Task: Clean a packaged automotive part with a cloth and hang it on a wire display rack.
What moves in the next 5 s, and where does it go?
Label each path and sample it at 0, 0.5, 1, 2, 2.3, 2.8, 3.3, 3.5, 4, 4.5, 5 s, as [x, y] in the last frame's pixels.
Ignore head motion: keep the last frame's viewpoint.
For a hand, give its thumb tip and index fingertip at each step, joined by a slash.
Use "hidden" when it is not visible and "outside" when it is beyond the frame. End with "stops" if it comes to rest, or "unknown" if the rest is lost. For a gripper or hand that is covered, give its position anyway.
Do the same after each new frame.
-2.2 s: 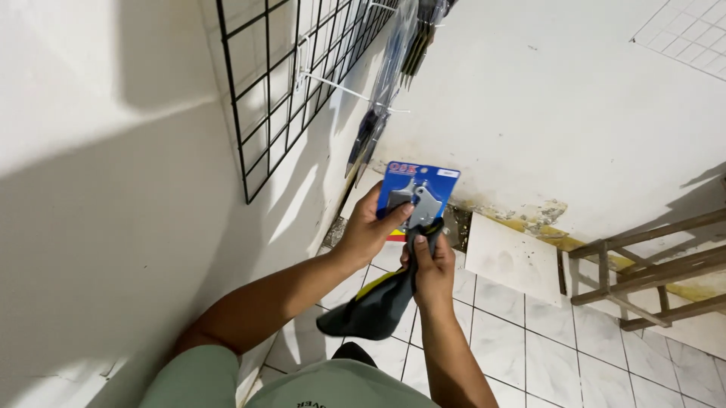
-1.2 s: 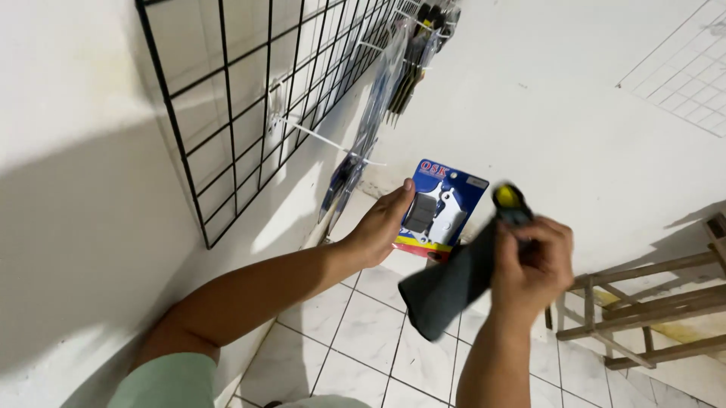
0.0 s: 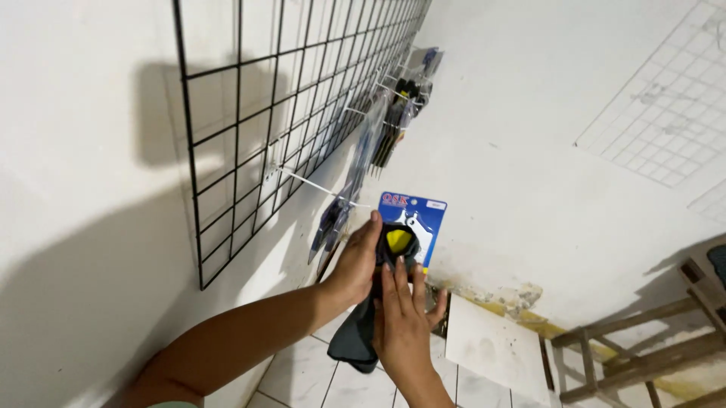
blue brake pad package: [408, 233] [418, 250] [407, 241] [409, 236] [407, 235] [419, 250] [416, 247] [411, 244] [418, 257] [404, 236] [407, 250]
dark gray and yellow cloth: [375, 301] [373, 309] [381, 300] [379, 301] [381, 306] [392, 306] [388, 303] [386, 304] [393, 305] [379, 296] [386, 311]
left hand: [373, 214]/[403, 225] [382, 231]/[407, 247] [371, 223]/[400, 226] [373, 223]/[398, 232] [373, 222]/[394, 224] [387, 236]/[398, 262] [383, 230]/[402, 251] [374, 226]/[402, 237] [386, 243]/[408, 259] [367, 219]/[377, 215] [373, 234]/[397, 242]
right hand: [380, 307]/[387, 268] [379, 304]/[385, 266] [380, 297]/[396, 260] [379, 315]/[392, 275] [383, 312]/[395, 272] [395, 301]/[413, 261] [389, 302]/[405, 264] [376, 315]/[397, 277] [389, 307]/[410, 268] [371, 320]/[388, 280] [381, 315]/[397, 275]

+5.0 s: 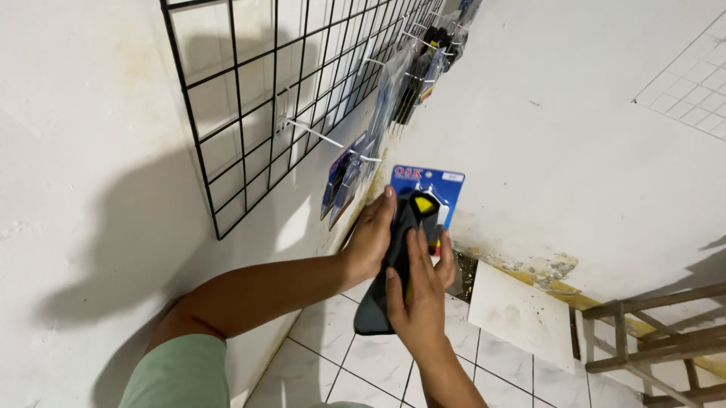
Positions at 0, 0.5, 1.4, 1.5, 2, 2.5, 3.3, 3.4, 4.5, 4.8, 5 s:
dark gray and yellow cloth: [396, 269] [392, 267] [386, 275] [384, 280] [390, 279] [400, 285] [419, 260] [422, 256] [408, 273] [423, 258] [410, 272]
left hand: [386, 190]/[413, 200] [383, 183]/[404, 183] [392, 182]/[420, 194] [394, 188]/[421, 206] [390, 184]/[416, 204] [385, 178]/[415, 188] [398, 188]/[421, 187] [395, 186]/[420, 186] [381, 172]/[410, 174] [393, 185]/[419, 192] [387, 178]/[417, 182]
right hand: [391, 273]/[409, 233] [390, 279]/[408, 239] [395, 277]/[397, 247] [391, 276]/[387, 253] [394, 264]/[388, 245] [422, 272]/[413, 252] [440, 237]/[450, 207] [439, 231]/[447, 200] [417, 262]/[433, 235] [432, 247]/[450, 216] [421, 263]/[440, 234]

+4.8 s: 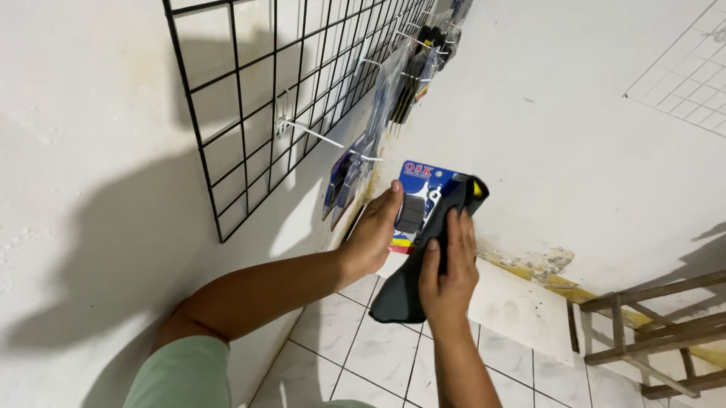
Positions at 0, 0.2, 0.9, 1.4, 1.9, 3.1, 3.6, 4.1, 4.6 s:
blue brake pad package: [428, 210] [428, 202] [428, 213] [428, 217] [428, 218] [430, 223] [431, 226] [433, 212] [437, 226]
dark gray and yellow cloth: [427, 256] [414, 270] [430, 259] [430, 262] [429, 263] [439, 260] [428, 266] [406, 294] [438, 275]
left hand: [395, 184]/[420, 191] [389, 178]/[418, 181] [398, 187]/[426, 199] [397, 189]/[427, 198] [405, 189]/[427, 183] [411, 197]/[435, 192] [411, 201]/[438, 205] [397, 185]/[425, 187] [412, 203]/[437, 204]
right hand: [435, 245]/[452, 214] [425, 261]/[443, 232] [438, 245]/[457, 214] [442, 248]/[457, 217] [438, 252]/[453, 222] [460, 207]/[471, 173] [480, 214]/[490, 187] [467, 247]/[477, 223] [484, 214]/[490, 194]

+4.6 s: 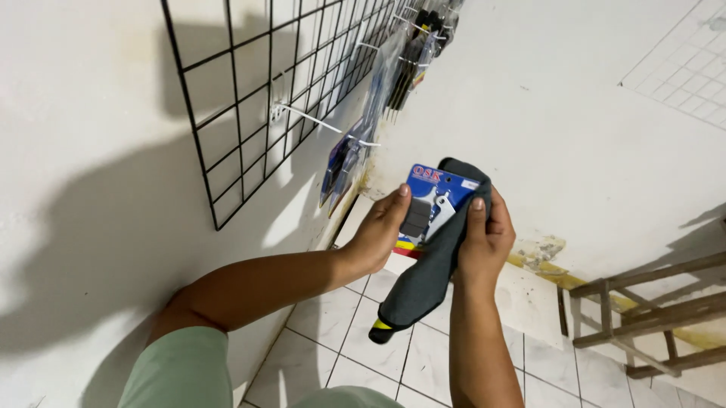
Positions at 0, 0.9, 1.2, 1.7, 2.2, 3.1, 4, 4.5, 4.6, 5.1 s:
blue brake pad package: [433, 212] [444, 218] [441, 212] [438, 217] [439, 196] [436, 210] [427, 189] [424, 189] [430, 200] [430, 209]
dark gray and yellow cloth: [434, 261] [448, 266] [451, 256] [444, 266] [447, 261] [453, 259] [441, 258] [432, 262] [438, 257] [394, 277]
left hand: [408, 189]/[433, 190] [413, 191]/[437, 196] [410, 190]/[433, 186] [412, 194]/[437, 188] [406, 174]/[435, 175] [409, 184]/[436, 190] [384, 163]/[415, 167] [386, 162]/[413, 171] [405, 166]/[416, 163] [404, 178]/[419, 175]
right hand: [481, 200]/[487, 180] [469, 216]/[476, 194] [503, 206]/[523, 192] [468, 222]/[467, 212] [475, 218]/[472, 210] [466, 210]/[459, 201] [455, 216]/[451, 202] [449, 229]/[447, 215] [462, 213]/[457, 200] [395, 242]/[391, 240]

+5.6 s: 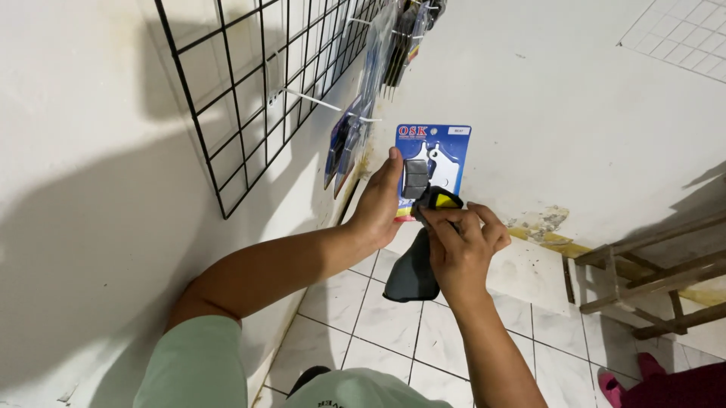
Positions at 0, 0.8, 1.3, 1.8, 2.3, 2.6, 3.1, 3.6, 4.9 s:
blue brake pad package: [430, 173] [435, 175] [435, 178] [441, 185] [442, 185] [441, 196] [438, 193] [436, 189] [414, 181]
dark gray and yellow cloth: [419, 253] [410, 249] [448, 240] [450, 242] [454, 237] [462, 240] [456, 238] [446, 237] [417, 241]
left hand: [390, 151]/[414, 150] [394, 152]/[416, 150] [394, 152]/[426, 167] [404, 157]/[431, 158] [409, 163]/[434, 183] [415, 175]/[434, 197] [409, 177]/[432, 192] [410, 164]/[439, 179] [387, 158]/[400, 163]
right hand: [433, 216]/[422, 216] [414, 216]/[408, 219] [458, 202]/[462, 195] [476, 185]/[473, 182] [475, 184]/[463, 180] [463, 174]/[453, 168] [452, 174]/[441, 170] [459, 173]/[446, 173] [424, 184]/[413, 182]

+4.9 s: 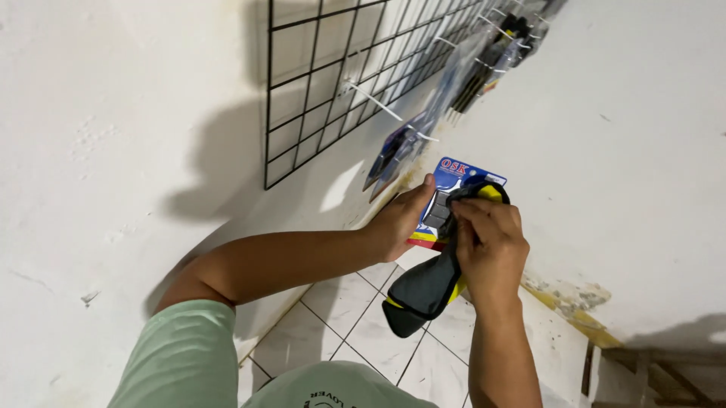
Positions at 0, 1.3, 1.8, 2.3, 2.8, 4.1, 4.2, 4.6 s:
blue brake pad package: [454, 206] [335, 220] [308, 235] [342, 252] [371, 246] [387, 263] stops
dark gray and yellow cloth: [438, 266] [332, 279] [313, 293] [343, 286] [373, 293] [391, 345] [391, 329] [375, 327]
left hand: [434, 175]/[445, 185] [276, 214]/[319, 208] [253, 230]/[298, 226] [302, 244]/[336, 256] [333, 229]/[364, 244] [365, 303]/[357, 242] [355, 243]/[381, 256] [377, 287]/[364, 243]
right hand: [463, 212]/[452, 207] [328, 259]/[311, 250] [310, 272]/[302, 260] [344, 261]/[339, 249] [374, 274]/[369, 261] [399, 319]/[401, 305] [392, 312]/[391, 299] [386, 306]/[381, 296]

